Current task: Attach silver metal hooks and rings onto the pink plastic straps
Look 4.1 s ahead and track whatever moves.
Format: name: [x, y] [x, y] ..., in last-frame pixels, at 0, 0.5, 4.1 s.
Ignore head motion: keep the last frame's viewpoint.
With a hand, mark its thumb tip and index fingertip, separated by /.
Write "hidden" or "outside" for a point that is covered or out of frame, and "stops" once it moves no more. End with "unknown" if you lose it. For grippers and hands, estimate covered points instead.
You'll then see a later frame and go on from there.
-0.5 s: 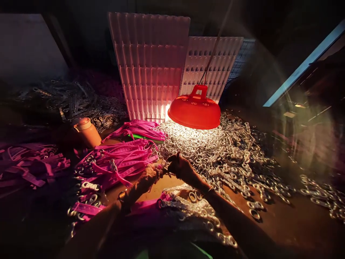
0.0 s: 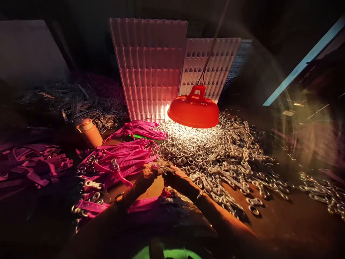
silver metal hook: [161, 167] [158, 179] hidden
right hand: [165, 169]/[164, 172] [179, 158]/[177, 158] [159, 168]/[160, 169]

